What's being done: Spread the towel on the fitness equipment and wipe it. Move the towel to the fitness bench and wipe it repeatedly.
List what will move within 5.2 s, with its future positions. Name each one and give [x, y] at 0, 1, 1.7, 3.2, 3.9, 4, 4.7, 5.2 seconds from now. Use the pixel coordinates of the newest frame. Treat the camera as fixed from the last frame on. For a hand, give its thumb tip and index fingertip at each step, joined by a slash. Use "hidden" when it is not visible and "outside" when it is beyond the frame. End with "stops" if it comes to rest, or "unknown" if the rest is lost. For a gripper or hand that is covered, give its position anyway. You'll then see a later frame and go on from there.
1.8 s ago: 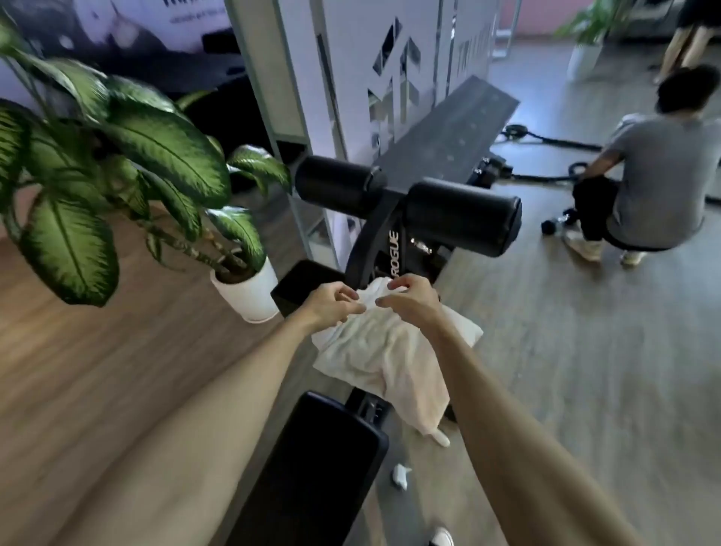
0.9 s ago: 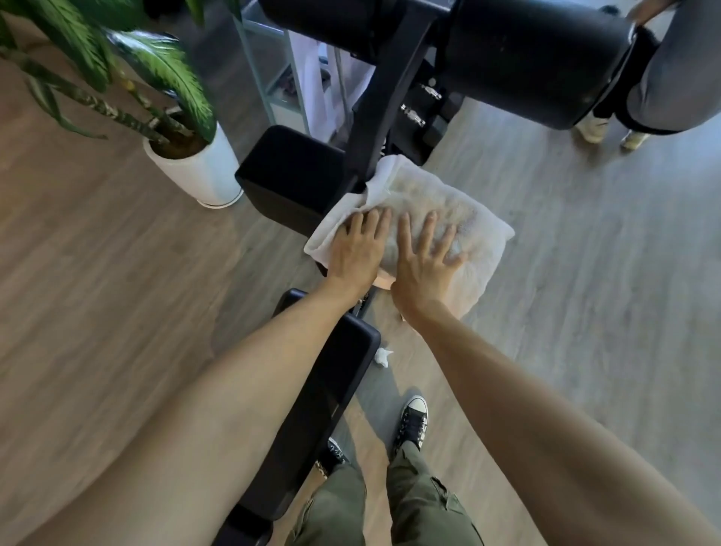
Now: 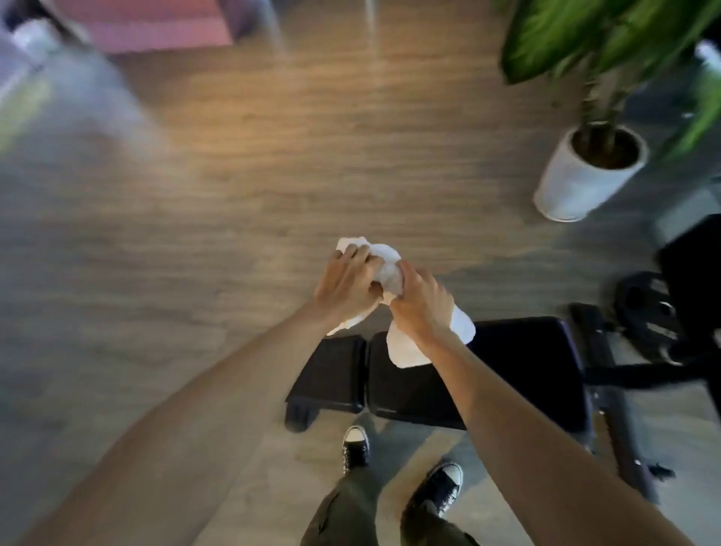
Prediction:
white towel: [397, 302] [306, 367] [310, 369] [384, 361] [411, 370] [415, 369] [447, 359] [475, 349]
left hand: [370, 285]/[372, 272] [288, 406]/[285, 379] [302, 415]/[296, 390] [382, 399]/[376, 373] [409, 417]/[402, 391] [415, 409]/[407, 382] [445, 401]/[435, 373] [474, 360]/[460, 333]
right hand: [403, 297]/[398, 272] [301, 411]/[295, 380] [311, 416]/[304, 398] [392, 401]/[386, 385] [418, 424]/[413, 403] [423, 415]/[418, 396] [451, 399]/[450, 385] [479, 356]/[477, 342]

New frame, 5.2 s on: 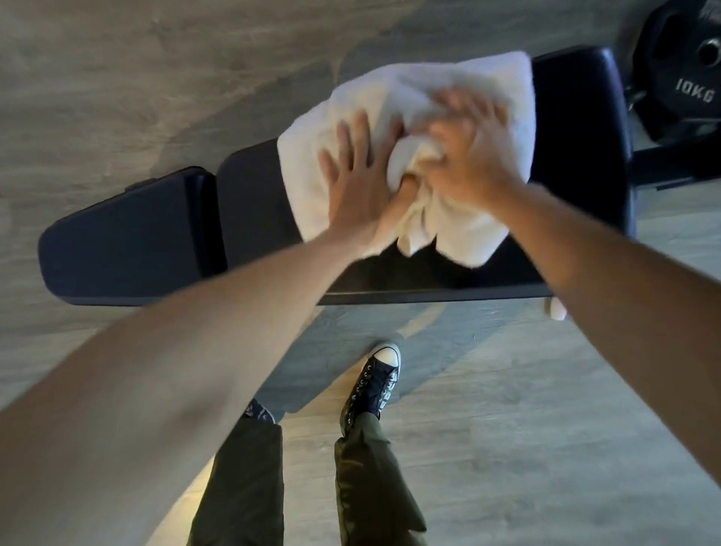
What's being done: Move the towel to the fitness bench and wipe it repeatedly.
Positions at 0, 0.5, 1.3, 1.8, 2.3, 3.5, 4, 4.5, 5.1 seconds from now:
white towel: [415, 152] [446, 200] [493, 171] [558, 136] [554, 175] [267, 193] [178, 115] hidden hidden
left hand: [413, 175]/[384, 123] [443, 294]/[428, 239] [475, 268]/[466, 207] [556, 194]/[545, 127] [524, 273]/[531, 206] [254, 253]/[236, 212] [146, 131]/[90, 80] unknown
right hand: [423, 164]/[419, 135] [458, 292]/[451, 262] [487, 259]/[490, 230] [571, 187]/[566, 155] [536, 265]/[550, 239] [310, 237]/[302, 188] [250, 98]/[262, 14] unknown

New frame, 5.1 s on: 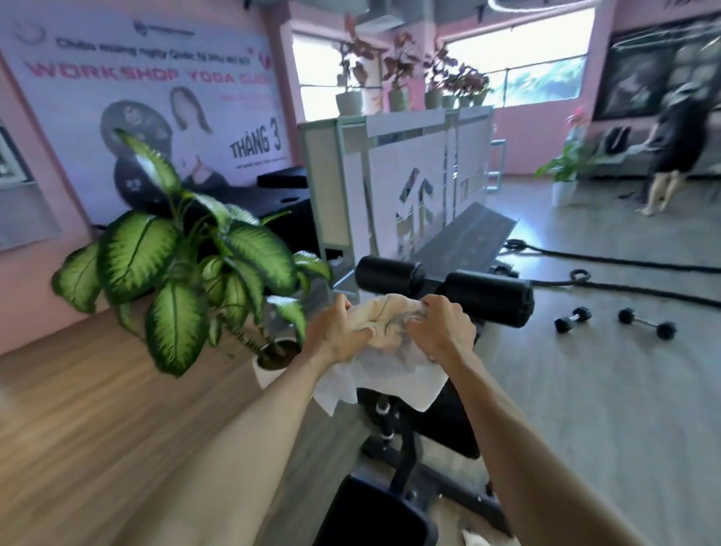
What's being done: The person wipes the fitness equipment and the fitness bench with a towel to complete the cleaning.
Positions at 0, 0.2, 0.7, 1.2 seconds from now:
white towel: [383, 343] [437, 299] [455, 382] [454, 400]
left hand: [376, 323]/[355, 311] [428, 280]/[411, 264] [425, 391]/[425, 358] [449, 368]/[448, 351]
right hand: [423, 319]/[424, 316] [471, 272]/[476, 273] [462, 403]/[464, 384] [460, 371]/[475, 357]

